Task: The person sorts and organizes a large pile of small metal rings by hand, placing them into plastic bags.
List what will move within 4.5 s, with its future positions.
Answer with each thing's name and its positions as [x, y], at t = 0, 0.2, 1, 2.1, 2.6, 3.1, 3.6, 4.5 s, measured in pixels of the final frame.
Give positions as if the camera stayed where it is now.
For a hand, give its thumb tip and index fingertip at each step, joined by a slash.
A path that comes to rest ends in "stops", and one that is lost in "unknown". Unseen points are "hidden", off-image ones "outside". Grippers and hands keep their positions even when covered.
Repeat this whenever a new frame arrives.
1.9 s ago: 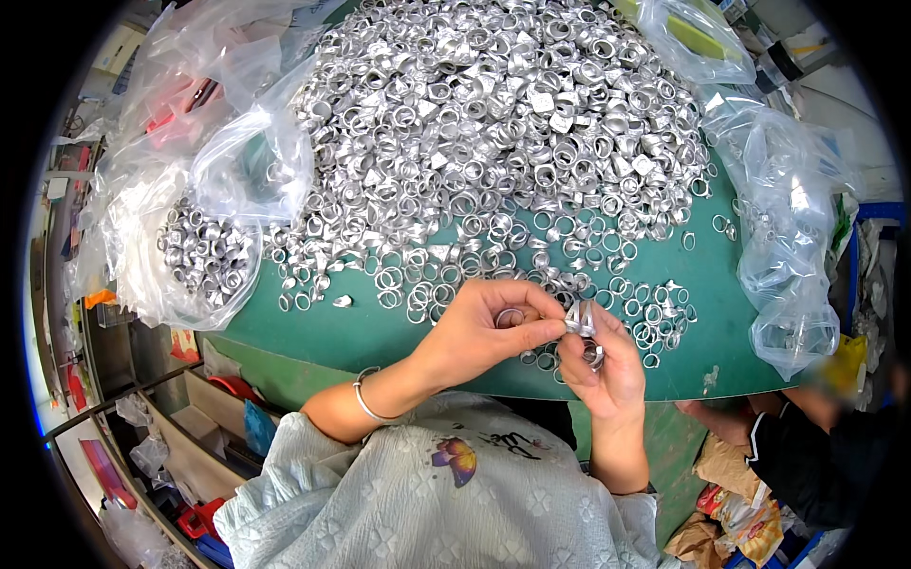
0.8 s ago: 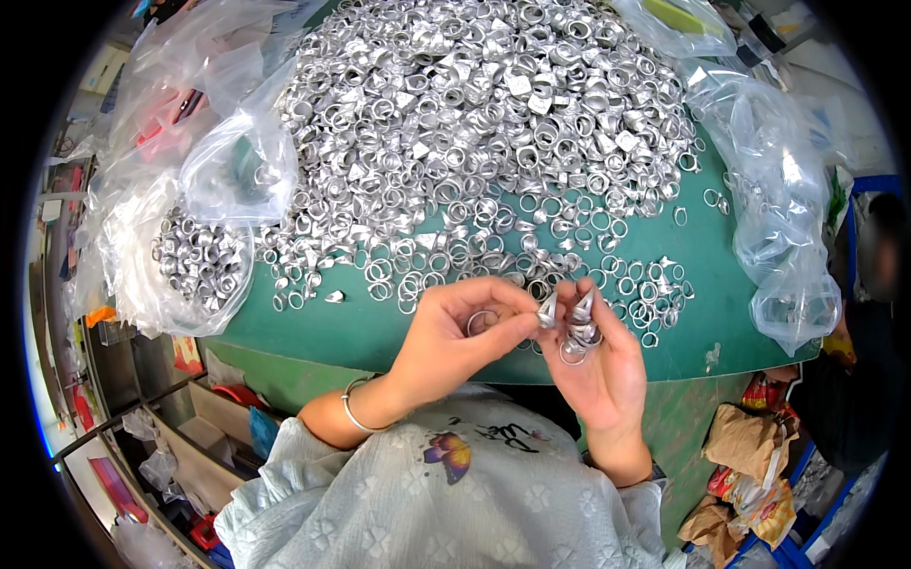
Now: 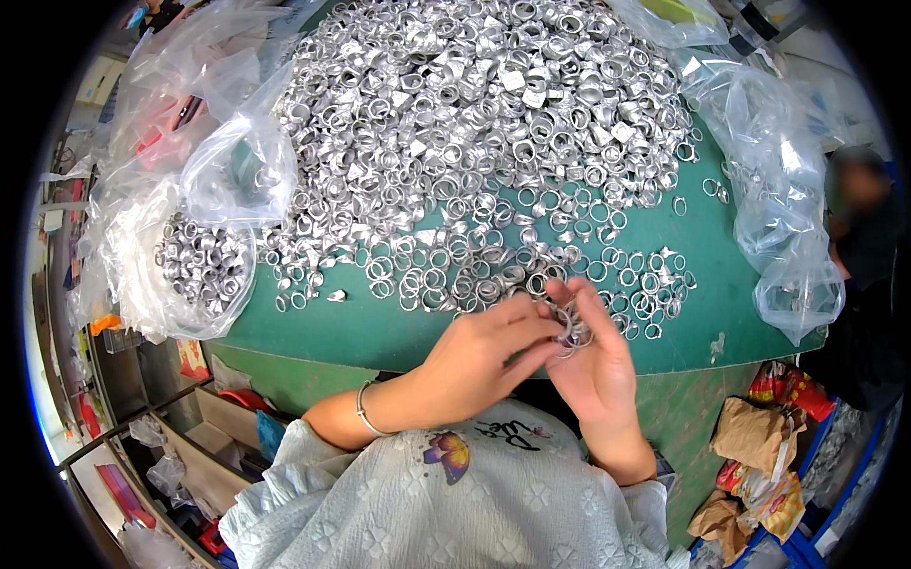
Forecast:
bunch of silver rings: [574, 333] [602, 339] [609, 301] [612, 312] [618, 328] [609, 320] [591, 321] [600, 363]
silver signet ring: hidden hidden hidden [566, 288] [529, 310] [517, 324] [512, 298] [527, 310]
left hand: [552, 349]/[561, 331] [515, 304]/[520, 284] [544, 228]/[543, 234] [545, 280]/[557, 294] [535, 325]/[565, 265] [530, 298]/[552, 302] [531, 295]/[542, 288] [576, 321]/[575, 321]
right hand: [585, 295]/[571, 283] [602, 295]/[591, 291] [602, 265]/[583, 267] [572, 308]/[576, 270] [580, 322]/[585, 290] [574, 312]/[572, 298] [603, 307]/[578, 275] [598, 331]/[584, 286]

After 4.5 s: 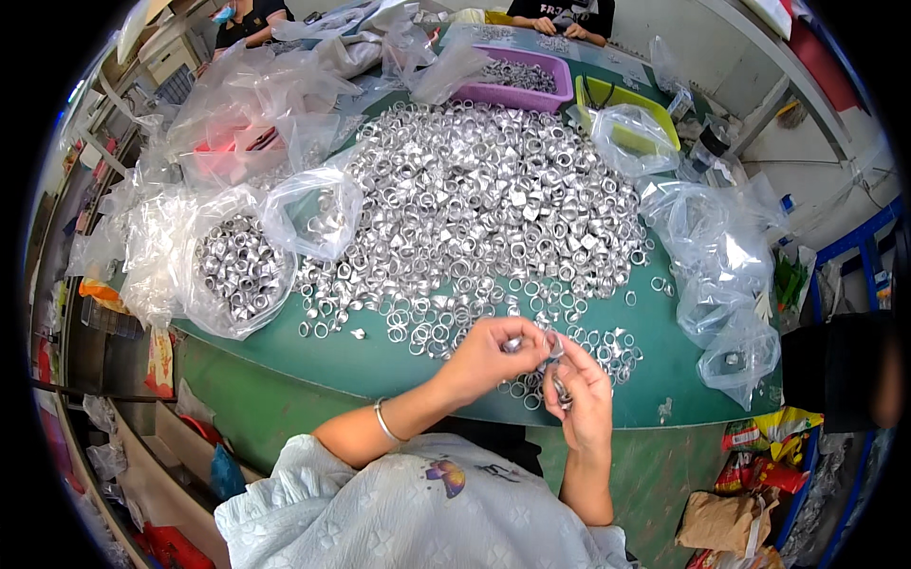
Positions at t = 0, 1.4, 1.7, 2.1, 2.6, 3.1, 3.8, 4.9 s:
bunch of silver rings: [562, 393] [585, 399] [572, 399] [582, 392] [586, 388] [583, 387] [571, 394] [574, 409]
silver signet ring: [512, 344] [518, 355] [512, 364] [522, 372] hidden hidden [503, 372] [493, 376]
left hand: [545, 353]/[545, 355] [541, 372]/[557, 322] [544, 377]/[548, 362] [523, 334]/[536, 343] [506, 325]/[521, 341] [508, 342]/[495, 379] [538, 401]/[553, 358] [534, 404]/[543, 372]
right hand: [561, 367]/[552, 336] [585, 362]/[571, 366] [575, 366]/[562, 367] [550, 372]/[556, 364] [557, 377]/[556, 371] [554, 384]/[557, 374] [538, 393]/[543, 380] [535, 403]/[541, 393]

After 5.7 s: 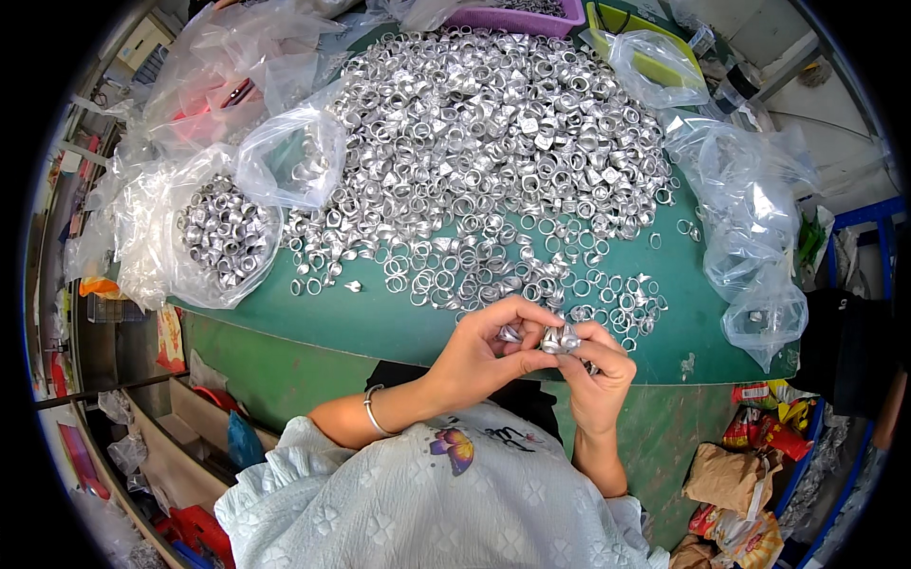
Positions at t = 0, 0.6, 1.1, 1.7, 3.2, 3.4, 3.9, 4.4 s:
bunch of silver rings: [589, 366] [582, 341] [576, 324] [568, 300] [619, 310] [594, 289] [568, 292] [540, 296]
silver signet ring: [510, 333] [484, 293] hidden hidden hidden hidden hidden hidden
silver signet ring: hidden hidden hidden hidden hidden hidden [488, 245] [485, 266]
left hand: [551, 365]/[556, 324] [498, 296]/[509, 290] [499, 243]/[495, 238] [526, 261]/[531, 271] [469, 249]/[477, 236] [491, 225]/[495, 216] [472, 240]/[480, 251] [478, 260]/[497, 266]
right hand: [551, 355]/[556, 344] [575, 314]/[566, 310] [558, 247]/[555, 238] [569, 272]/[557, 275] [638, 284]/[620, 276] [590, 257]/[575, 258] [524, 247]/[526, 241] [530, 262]/[512, 260]

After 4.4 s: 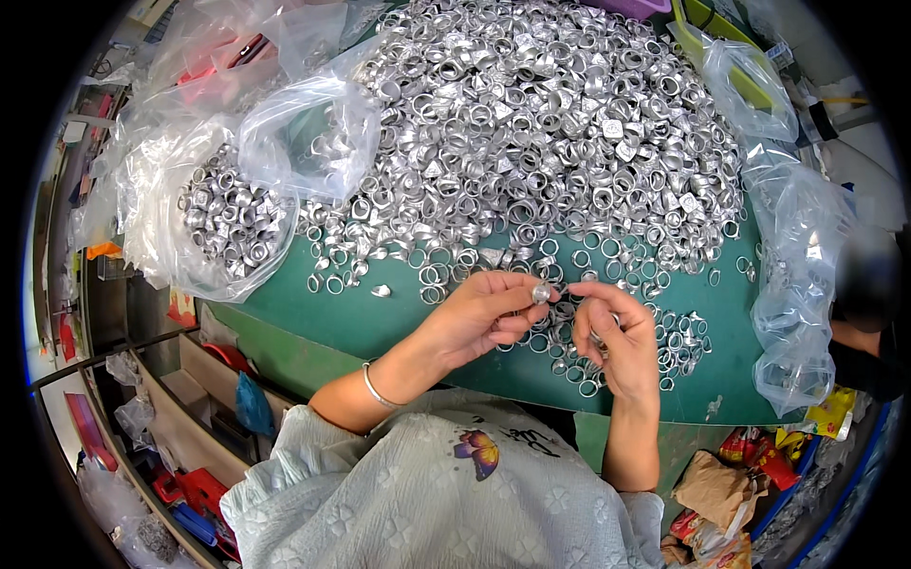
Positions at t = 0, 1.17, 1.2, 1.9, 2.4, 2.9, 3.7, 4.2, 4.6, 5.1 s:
bunch of silver rings: [598, 341] [587, 356] [587, 357] [596, 367] [608, 373] [633, 370] [643, 358] [618, 376] [599, 367] [591, 375]
silver signet ring: hidden [519, 342] [519, 342] [524, 346] [532, 357] [552, 348] [536, 341] [533, 335] [547, 336] [556, 333]
silver signet ring: [541, 294] [570, 337] [570, 338] [573, 347] [582, 353] [572, 347] hidden hidden [581, 338] [594, 340]
left hand: [534, 287]/[554, 295] [558, 330]/[575, 320] [558, 329]/[574, 320] [566, 339]/[579, 336] [573, 351]/[582, 346] [567, 358]/[593, 324] [542, 348]/[570, 335] [544, 353]/[569, 328] [570, 342]/[584, 326] [584, 359]/[607, 346]
right hand: [593, 300]/[573, 292] [620, 333]/[583, 304] [621, 333]/[584, 304] [590, 365]/[588, 317] [577, 367]/[587, 340] [615, 358]/[619, 337] [623, 341]/[627, 326] [617, 350]/[615, 332] [629, 342]/[595, 319] [623, 339]/[595, 313]

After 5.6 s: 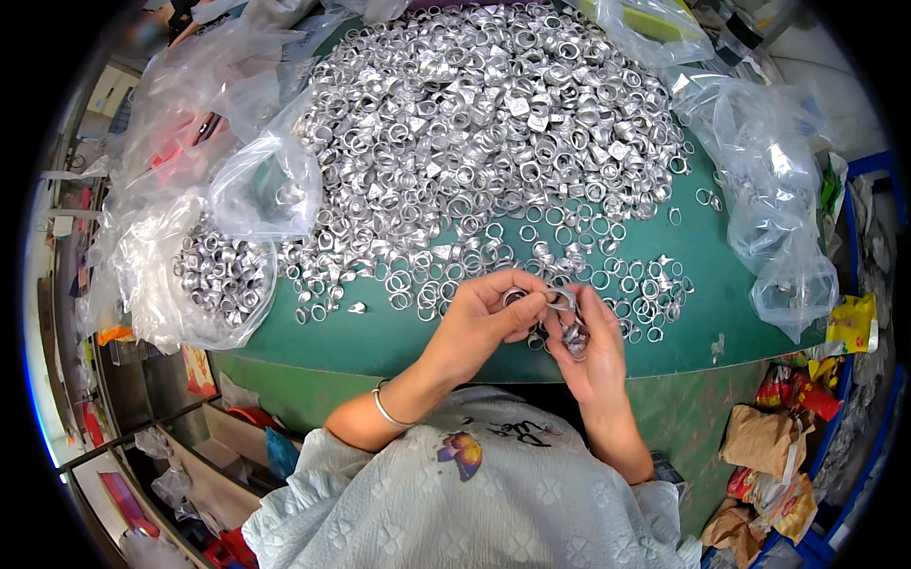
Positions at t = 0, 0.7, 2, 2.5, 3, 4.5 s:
bunch of silver rings: [572, 333] [586, 345] [585, 363] [584, 375] [586, 380] [591, 374]
silver signet ring: [514, 297] [506, 324] [503, 344] [501, 353] [501, 359] [494, 361]
silver signet ring: [558, 299] hidden [535, 340] [537, 355] stops
silver signet ring: hidden [571, 325] [562, 344] [557, 359] stops
left hand: [541, 301]/[547, 297] [532, 339]/[535, 295] [530, 356]/[540, 312] [532, 375]/[540, 330] [531, 382]/[542, 337] [539, 374]/[542, 332]
right hand: [589, 291]/[567, 294] [547, 345]/[563, 301] [547, 357]/[556, 317] [550, 359]/[559, 333] [552, 363]/[560, 338] [540, 375]/[559, 337]

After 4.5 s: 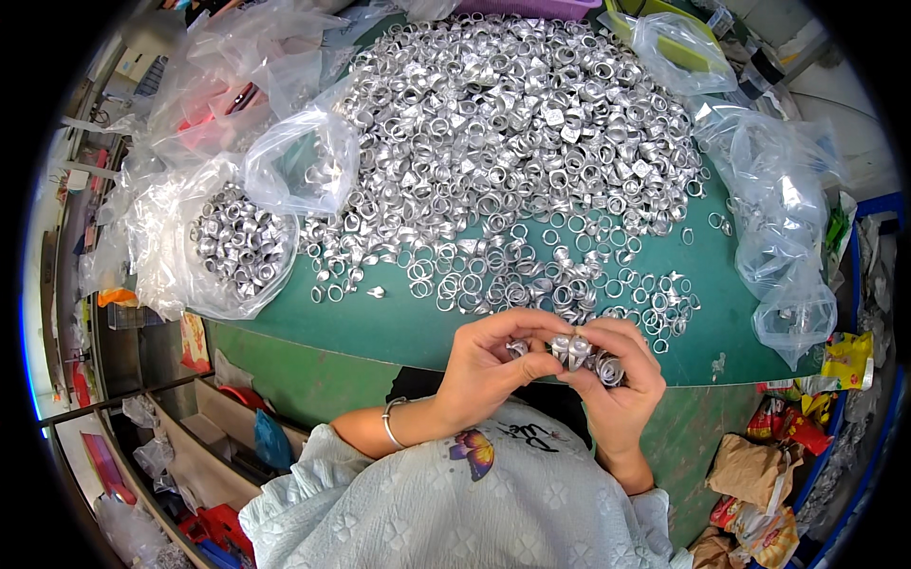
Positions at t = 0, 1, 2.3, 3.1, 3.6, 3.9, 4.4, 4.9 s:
bunch of silver rings: [608, 368] [617, 377] [631, 337] [658, 296] [661, 297] [670, 205] hidden hidden
silver signet ring: [517, 349] [523, 361] [565, 299] [542, 270] [547, 272] hidden hidden hidden
silver signet ring: [562, 349] [580, 361] [599, 302] [618, 269] [623, 268] hidden hidden hidden
silver signet ring: [578, 351] [595, 363] [613, 308] [633, 273] [638, 273] [644, 178] outside outside
left hand: [560, 364]/[565, 325] [571, 376]/[579, 341] [602, 318]/[605, 282] [599, 287]/[611, 249] [605, 285]/[614, 244] [581, 246]/[587, 226] [574, 266]/[579, 252] [560, 269]/[566, 254]
right hand: [558, 367]/[581, 330] [579, 367]/[596, 336] [602, 321]/[617, 284] [609, 292]/[627, 241] [611, 292]/[630, 241] [635, 198]/[636, 163] outside outside

